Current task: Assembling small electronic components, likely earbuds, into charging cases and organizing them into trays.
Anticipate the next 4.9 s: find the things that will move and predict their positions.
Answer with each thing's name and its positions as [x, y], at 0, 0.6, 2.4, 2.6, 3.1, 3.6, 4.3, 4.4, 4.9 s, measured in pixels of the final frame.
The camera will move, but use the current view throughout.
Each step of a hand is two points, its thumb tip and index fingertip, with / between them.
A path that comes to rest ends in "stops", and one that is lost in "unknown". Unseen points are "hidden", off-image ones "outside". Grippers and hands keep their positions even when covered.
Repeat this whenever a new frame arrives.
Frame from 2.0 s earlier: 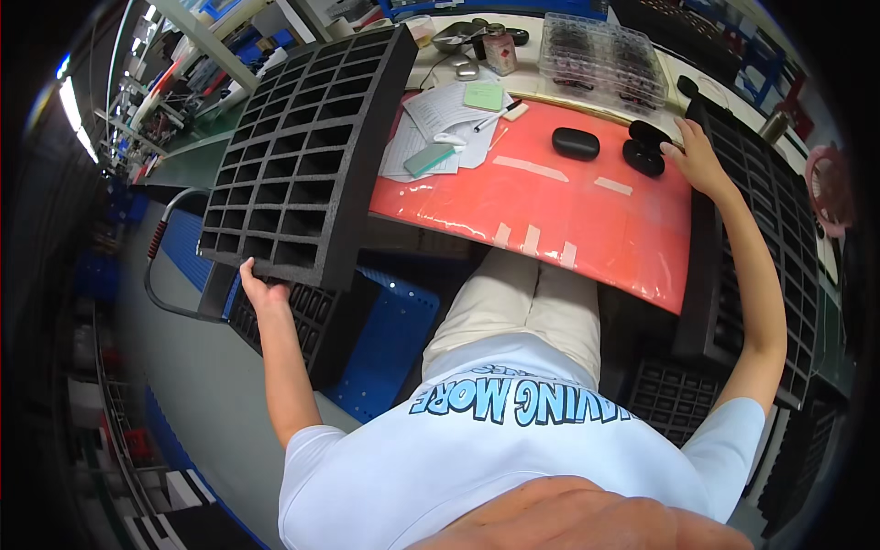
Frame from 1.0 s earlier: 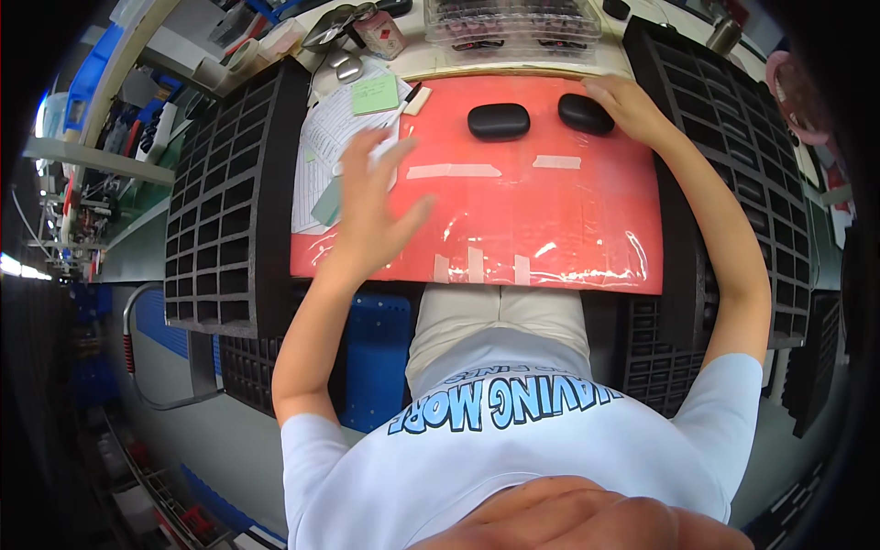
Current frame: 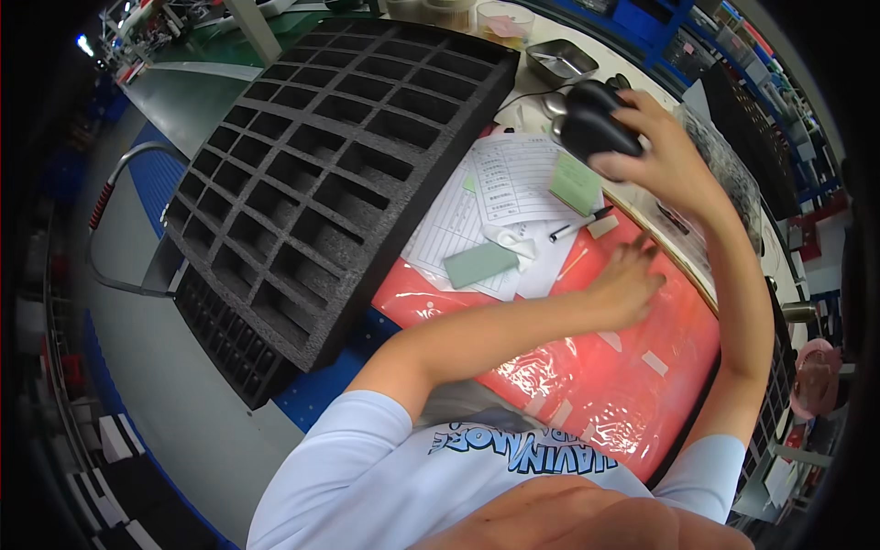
black charging case: [598, 135] [457, 66] [457, 66] [457, 66] [457, 66] hidden hidden hidden hidden
black charging case: [594, 99] [466, 48] [466, 48] [466, 48] [466, 48] hidden hidden hidden hidden
empty clear plastic tray: [722, 179] [722, 179] [659, 38] hidden hidden hidden hidden hidden hidden
left hand: [645, 308]/[658, 275] [669, 320]/[679, 294] [634, 299]/[642, 284] [642, 302]/[652, 286] [641, 303]/[652, 284] [649, 223]/[660, 175] unknown
right hand: [610, 165]/[619, 124] [452, 25]/[470, 20] [761, 278]/[826, 208] unknown

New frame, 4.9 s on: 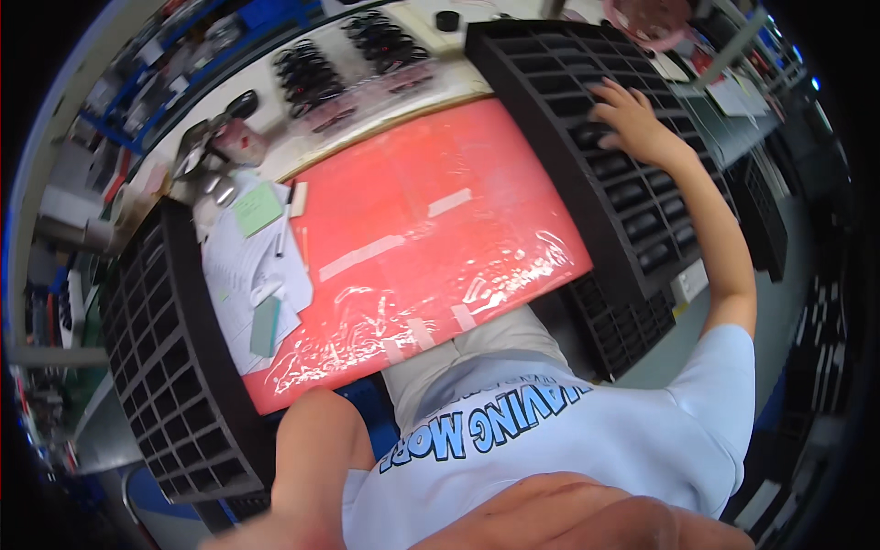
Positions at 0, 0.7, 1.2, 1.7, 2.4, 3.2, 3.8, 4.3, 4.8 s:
black charging case: [591, 136] [327, 178] [363, 183] stops
black ear-hook earbud: hidden hidden hidden [305, 106] [373, 201] [340, 176] [340, 179] [340, 188] hidden
black ear-hook earbud: hidden hidden hidden hidden [389, 196] [380, 173] [379, 171] [378, 172] [378, 185]
right hand: [599, 133]/[586, 108] [346, 171]/[325, 158] [356, 131]/[341, 121] [311, 108]/[305, 99] [383, 184]/[382, 192] [394, 182]/[374, 165] [396, 169]/[372, 157] [391, 169]/[372, 160] [388, 141]/[378, 132]

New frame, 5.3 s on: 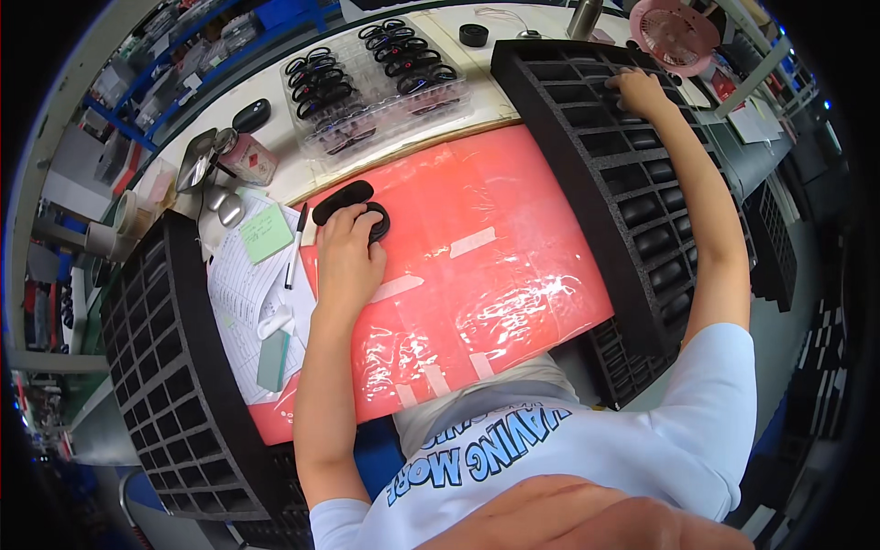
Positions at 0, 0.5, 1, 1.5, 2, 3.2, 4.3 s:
black charging case: [353, 213] [334, 225] stops
black charging case: [619, 99] [585, 62] [383, 176] [415, 192] [419, 177] [416, 200] [413, 192]
black ear-hook earbud: hidden hidden hidden hidden hidden [395, 187] [407, 205]
left hand: [371, 244]/[376, 216] [386, 237]/[388, 203] [392, 181]/[359, 170] [429, 218]/[429, 193] [444, 205]/[443, 196] [375, 189]/[383, 172] [412, 223]/[403, 193]
right hand: [624, 98]/[615, 87] [599, 60]/[591, 48] [416, 186]/[387, 157] [425, 153]/[411, 143] [457, 67]/[447, 61] [433, 160]/[417, 158] [498, 58]/[494, 51]

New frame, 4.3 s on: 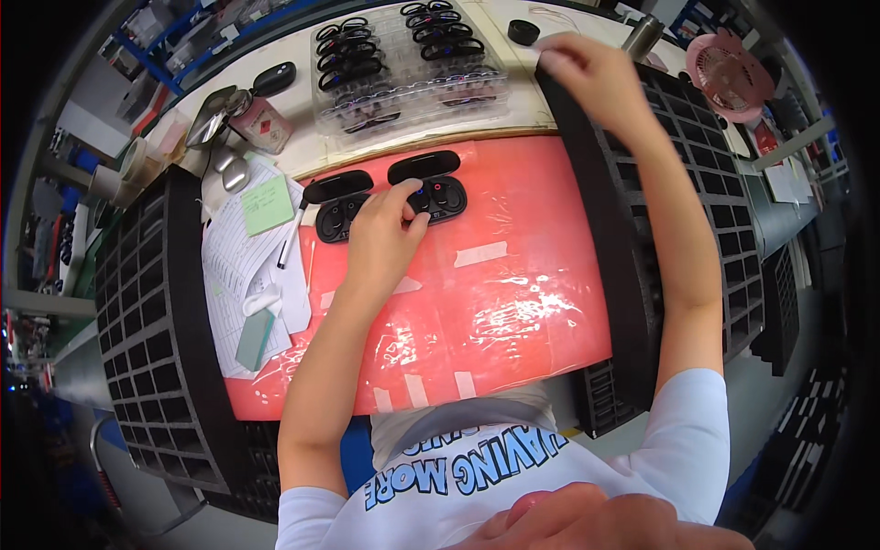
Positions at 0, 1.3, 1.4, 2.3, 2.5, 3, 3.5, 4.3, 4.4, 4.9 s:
black charging case: hidden [469, 184] [460, 188] [492, 165] [492, 165] [492, 165] [492, 165] [506, 161] [504, 162] [496, 162]
black ear-hook earbud: hidden hidden hidden [441, 46] [444, 46] [456, 156] [451, 203] [500, 171] [495, 168] [487, 173]
black ear-hook earbud: hidden hidden hidden [458, 43] [460, 46] [485, 162] [517, 158] [515, 170] stops
left hand: [422, 220]/[418, 187] [458, 223]/[439, 173] [454, 219]/[435, 174] [451, 215]/[448, 191] [447, 211]/[445, 185] [442, 209]/[431, 173] [433, 205]/[450, 186] [487, 175]/[496, 157] [486, 188]/[495, 173] [447, 246]/[454, 233]
right hand: [549, 61]/[546, 53] [471, 194]/[447, 153] [481, 227]/[447, 156] [471, 49]/[460, 34] [462, 52]/[453, 38] [480, 144]/[473, 145] [530, 160]/[514, 146] [663, 70]/[662, 58] [672, 94]/[672, 84] [677, 152]/[667, 130]

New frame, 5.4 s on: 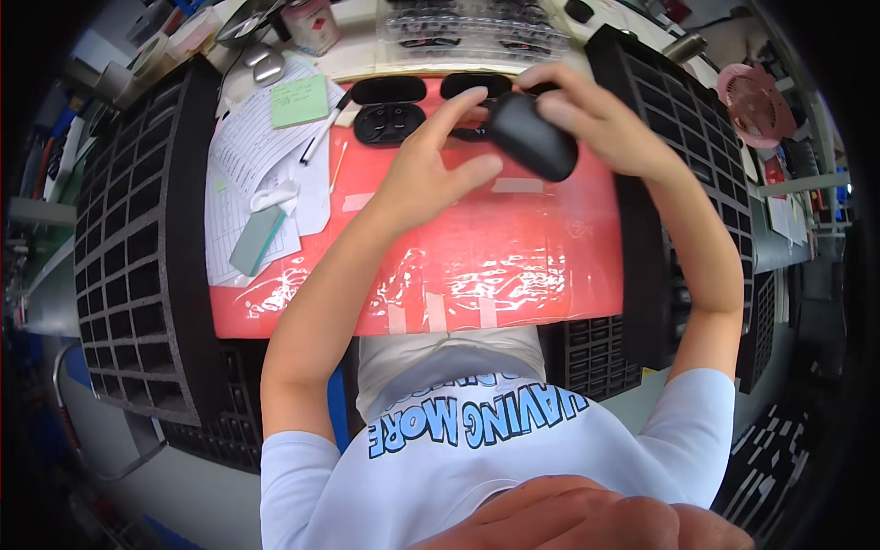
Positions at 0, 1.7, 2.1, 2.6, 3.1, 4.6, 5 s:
black charging case: [532, 135] [469, 178] [469, 178] [469, 178] [469, 178] [449, 169] [389, 175]
black charging case: hidden hidden hidden hidden hidden [701, 178] [711, 159]
black ear-hook earbud: hidden hidden [457, 123] [456, 176] [448, 190] [374, 188] [374, 188]
black ear-hook earbud: hidden outside [524, 149] [490, 167] [496, 177] [400, 184] [400, 184]
left hand: [492, 155]/[484, 103] [389, 74]/[387, 58] [448, 139]/[440, 120] [448, 183]/[439, 180] [432, 205]/[448, 206] [421, 139]/[415, 129] [366, 147]/[359, 132]
right hand: [551, 98]/[530, 80] outside [513, 124]/[500, 110] [496, 160]/[495, 156] [504, 153]/[484, 145] [706, 183]/[702, 157] [726, 164]/[724, 144]

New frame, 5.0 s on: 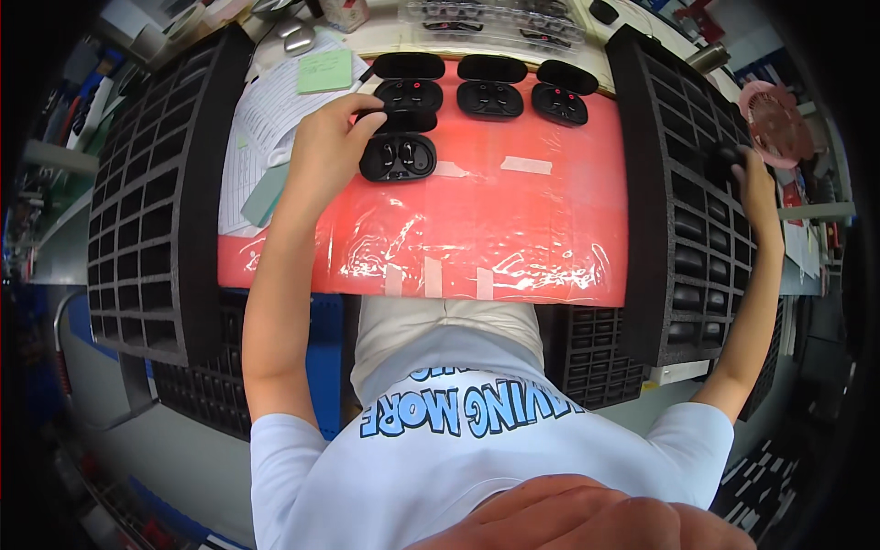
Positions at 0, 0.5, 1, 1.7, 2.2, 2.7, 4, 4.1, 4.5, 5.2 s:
black charging case: [722, 162] [500, 148] [491, 144] [496, 150] [483, 148] [486, 146] [486, 146] [486, 146] [488, 147] [493, 170]
black ear-hook earbud: hidden hidden hidden outside [534, 72] [523, 211] [465, 149] [469, 150] [476, 154] [479, 177]
black ear-hook earbud: hidden hidden hidden outside [553, 80] [550, 214] [507, 152] [504, 154] [501, 154] [505, 182]
left hand: [377, 119]/[373, 105] [508, 180]/[481, 116] [510, 221]/[521, 181] [507, 220]/[507, 191] [484, 201]/[481, 159] [502, 209]/[505, 186] [465, 170]/[463, 132] [467, 167]/[471, 130] [465, 169]/[469, 143] [304, 49]/[328, 44]
right hand: [736, 168]/[736, 148] [527, 155]/[498, 120] [508, 112]/[494, 99] outside [544, 58]/[533, 56] [528, 195]/[520, 201] [517, 147]/[508, 135] [512, 148]/[505, 135] [516, 130]/[507, 88] [534, 143]/[522, 121]

